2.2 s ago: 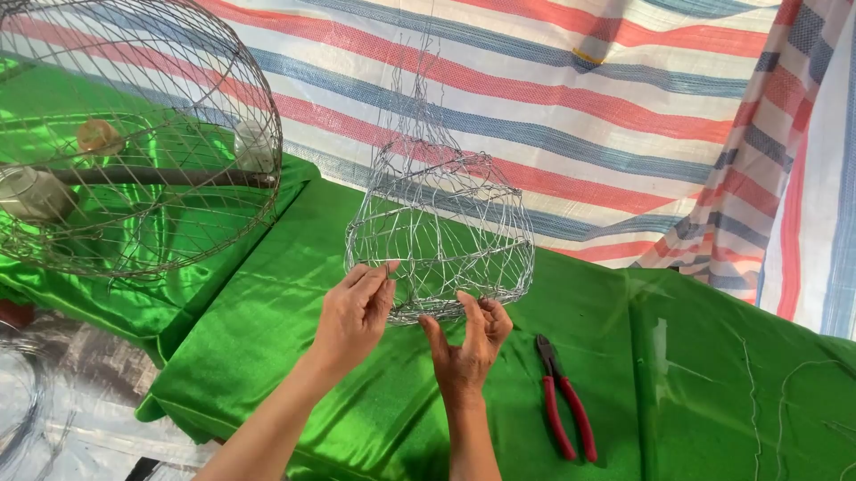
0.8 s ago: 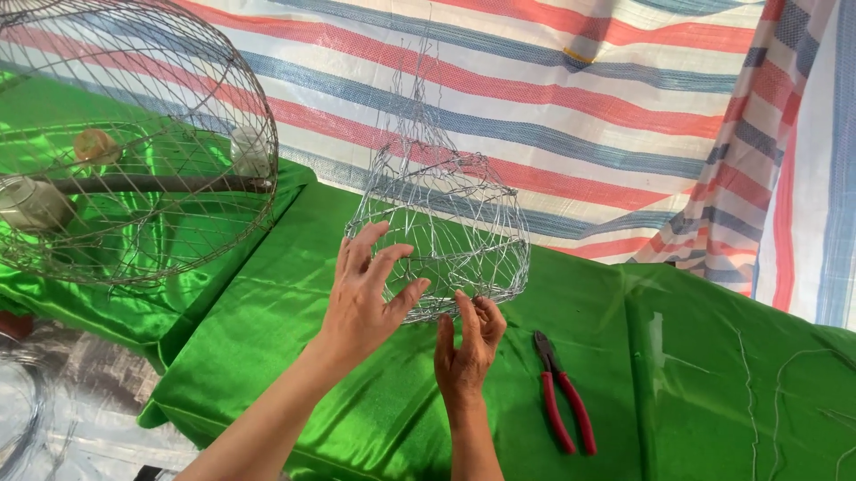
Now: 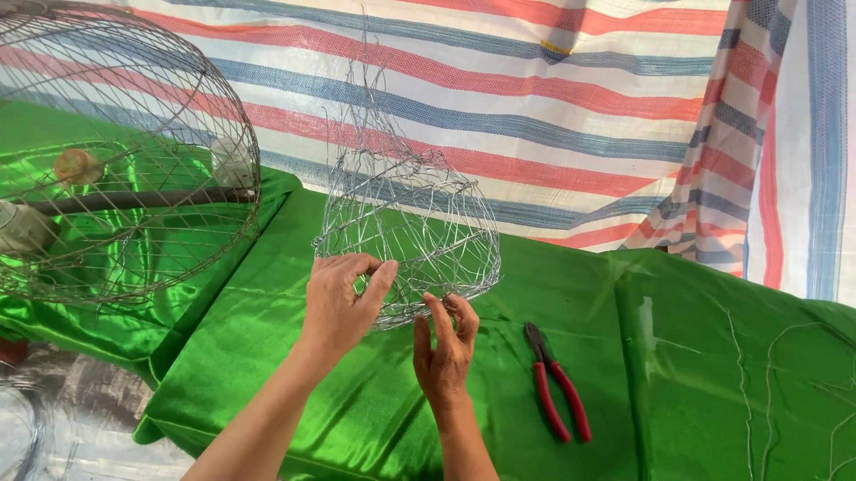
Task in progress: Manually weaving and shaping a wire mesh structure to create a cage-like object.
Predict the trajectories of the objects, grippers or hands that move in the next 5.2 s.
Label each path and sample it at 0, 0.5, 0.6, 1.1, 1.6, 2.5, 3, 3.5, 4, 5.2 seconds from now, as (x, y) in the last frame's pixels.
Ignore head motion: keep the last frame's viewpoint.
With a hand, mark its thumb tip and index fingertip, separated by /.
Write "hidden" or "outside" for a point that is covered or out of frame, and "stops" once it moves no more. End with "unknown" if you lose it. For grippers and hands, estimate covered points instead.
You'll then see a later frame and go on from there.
small unfinished silver wire cage: (409, 235) (404, 238) (400, 239) (400, 243) (403, 246) (404, 251) (404, 253) (404, 248) (401, 251) (395, 255)
left hand: (397, 267)/(389, 283) (373, 268)/(373, 293) (372, 268)/(375, 286) (357, 282)/(358, 303) (362, 302)/(359, 316) (362, 300)/(353, 328) (358, 298)/(347, 327) (375, 277)/(347, 317) (365, 286)/(337, 322) (333, 285)/(325, 278)
right hand: (422, 317)/(426, 298) (418, 318)/(419, 301) (419, 322)/(431, 304) (465, 316)/(485, 293) (485, 310)/(489, 292) (494, 301)/(503, 303) (493, 303)/(497, 296) (492, 305)/(494, 301) (491, 307)/(491, 302) (483, 314)/(474, 320)

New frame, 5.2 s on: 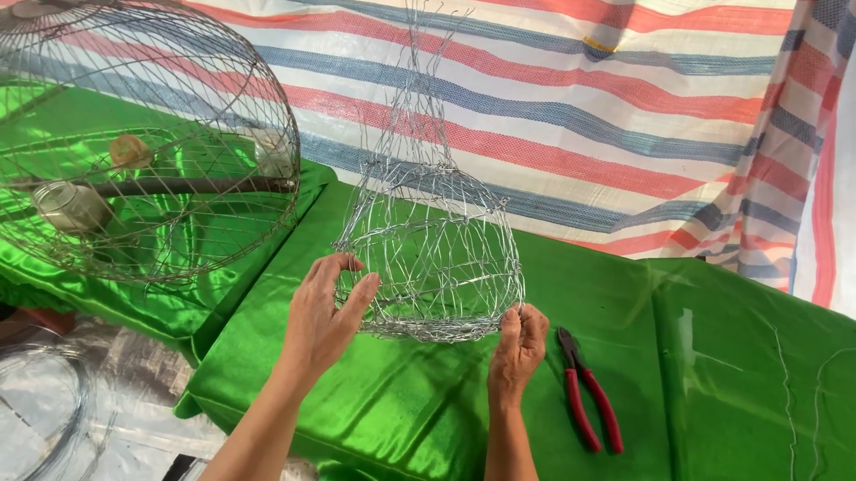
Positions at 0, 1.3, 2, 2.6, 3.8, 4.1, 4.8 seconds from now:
small unfinished silver wire cage: (431, 251) (429, 254) (429, 255) (433, 251) (422, 235) stops
left hand: (371, 278)/(362, 271) (377, 278)/(359, 283) (383, 280)/(376, 291) (386, 265)/(404, 274) (414, 327)/(417, 266) (416, 331)/(425, 265) (397, 272)/(419, 261)
right hand: (515, 315)/(505, 321) (510, 317)/(503, 319) (514, 316)/(505, 320) (515, 316)/(506, 321) (413, 263)/(424, 245) (419, 261)/(428, 257) (427, 256)/(422, 254)

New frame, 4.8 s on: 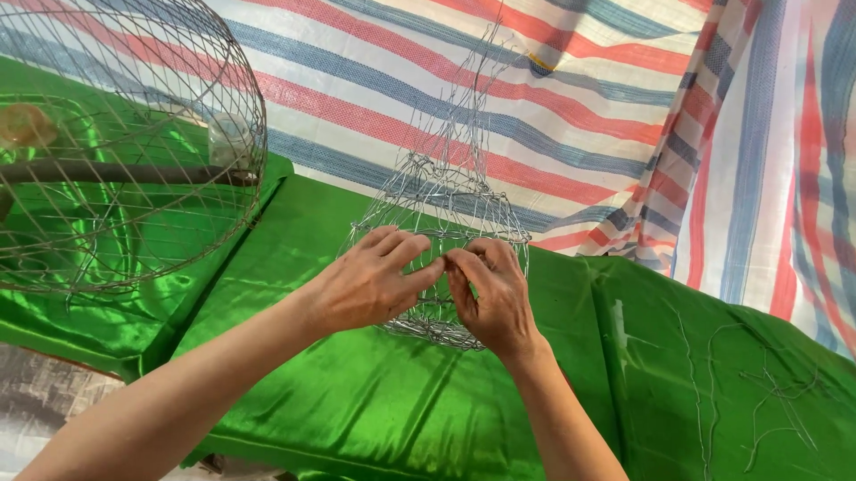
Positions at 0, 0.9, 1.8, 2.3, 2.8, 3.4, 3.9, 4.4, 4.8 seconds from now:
small unfinished silver wire cage: (440, 246) (444, 251) (434, 245) (434, 245) (435, 241) (451, 249) (436, 268) (432, 287) (426, 286)
left hand: (417, 278)/(439, 267) (417, 285)/(450, 287) (397, 278)/(432, 280) (392, 269)/(431, 279) (397, 272)/(433, 279) (399, 308)/(387, 264) (356, 324)/(318, 278) (340, 334)/(318, 290) (332, 330)/(310, 282)
right hand: (450, 263)/(443, 260) (466, 271)/(467, 278) (429, 300)/(430, 272) (421, 301)/(439, 285) (442, 297)/(440, 278) (455, 323)/(466, 302) (438, 383)/(451, 364) (526, 371)/(540, 344) (492, 363)/(499, 335)

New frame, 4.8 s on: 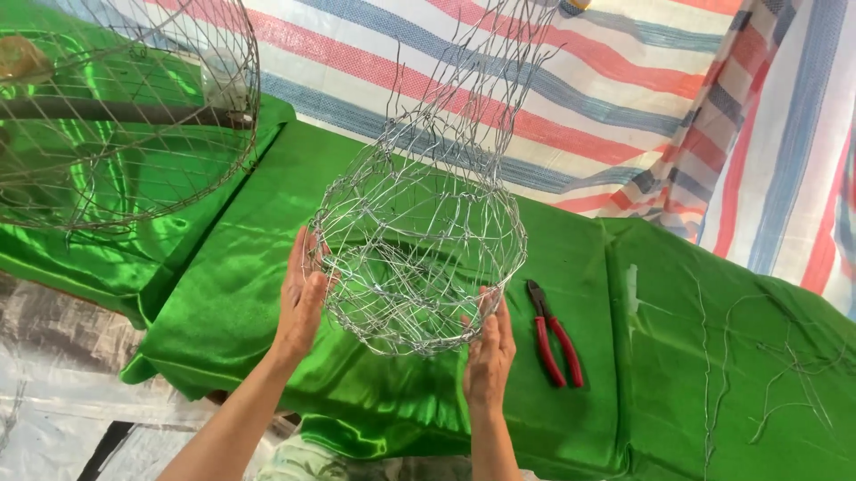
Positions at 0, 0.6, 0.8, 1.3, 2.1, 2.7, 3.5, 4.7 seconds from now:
small unfinished silver wire cage: (423, 238) (454, 229) (446, 235) (449, 232) (446, 230) (440, 233) (439, 240) (479, 229)
left hand: (319, 276)/(301, 228) (375, 235)/(371, 209) (375, 236)/(372, 214) (378, 239)/(371, 211) (381, 241)/(375, 214) (381, 241)/(374, 217) (375, 239)/(372, 213) (373, 240)/(395, 219)
right hand: (490, 320)/(500, 293) (486, 322)/(503, 297) (489, 335)/(520, 321) (440, 338)/(451, 317) (483, 327)/(499, 310) (494, 316)/(504, 299) (513, 313)/(531, 287) (511, 338)/(542, 319)

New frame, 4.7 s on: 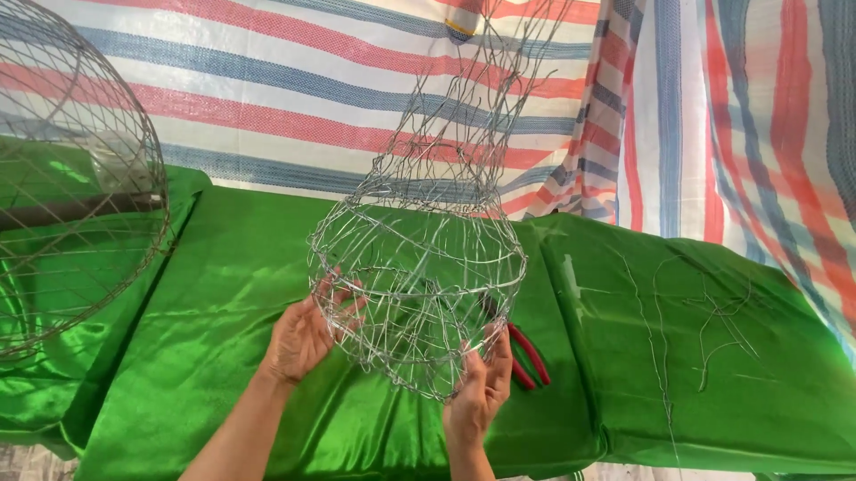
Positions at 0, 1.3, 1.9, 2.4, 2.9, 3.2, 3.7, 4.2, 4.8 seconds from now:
small unfinished silver wire cage: (420, 261) (393, 311) (411, 330) (407, 327) (411, 344) (413, 340) (395, 303) (413, 308) (412, 312)
left hand: (317, 297)/(336, 269) (321, 298)/(345, 274) (331, 319)/(356, 288) (323, 306)/(350, 281) (331, 306)/(357, 294) (326, 304)/(357, 293) (273, 292)/(252, 251) (434, 329)/(420, 268) (433, 339)/(417, 275)
right hand: (474, 357)/(498, 331) (489, 363)/(495, 318) (501, 353)/(490, 346) (499, 361)/(495, 331) (522, 349)/(513, 323) (532, 338)/(514, 318) (467, 332)/(465, 324) (488, 353)/(511, 321) (432, 378)/(453, 347)

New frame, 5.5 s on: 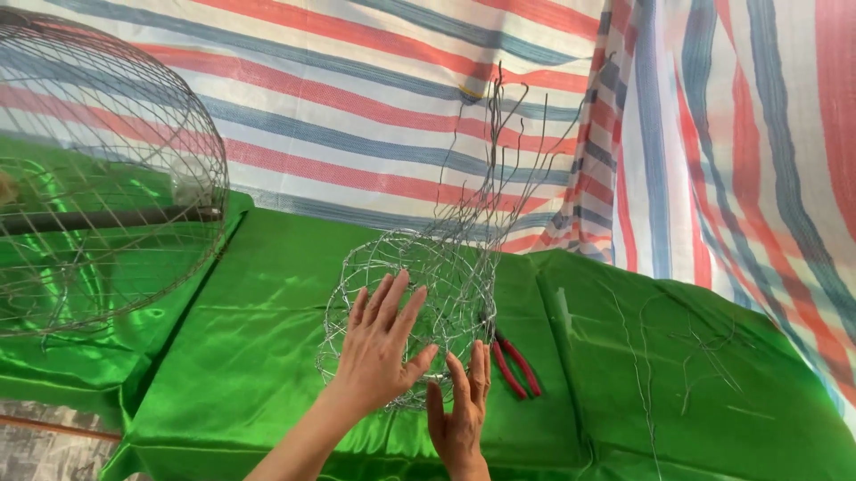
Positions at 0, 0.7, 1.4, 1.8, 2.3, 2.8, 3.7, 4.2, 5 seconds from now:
small unfinished silver wire cage: (411, 314) (427, 304) (434, 307) (423, 308) (426, 307) (414, 314) (439, 284) (450, 275) (441, 303)
left hand: (435, 347)/(420, 288) (439, 352)/(425, 294) (438, 347)/(427, 292) (438, 353)/(420, 295) (410, 312)/(375, 236) (500, 263)/(485, 130) (504, 232)/(507, 200) (472, 197)/(480, 197) (487, 221)/(486, 239)
right hand: (433, 380)/(449, 356) (434, 394)/(450, 368) (440, 401)/(450, 369) (435, 394)/(446, 370) (436, 403)/(450, 375) (435, 406)/(443, 382) (450, 297)/(479, 255) (520, 274)/(556, 226) (476, 199)/(431, 171)

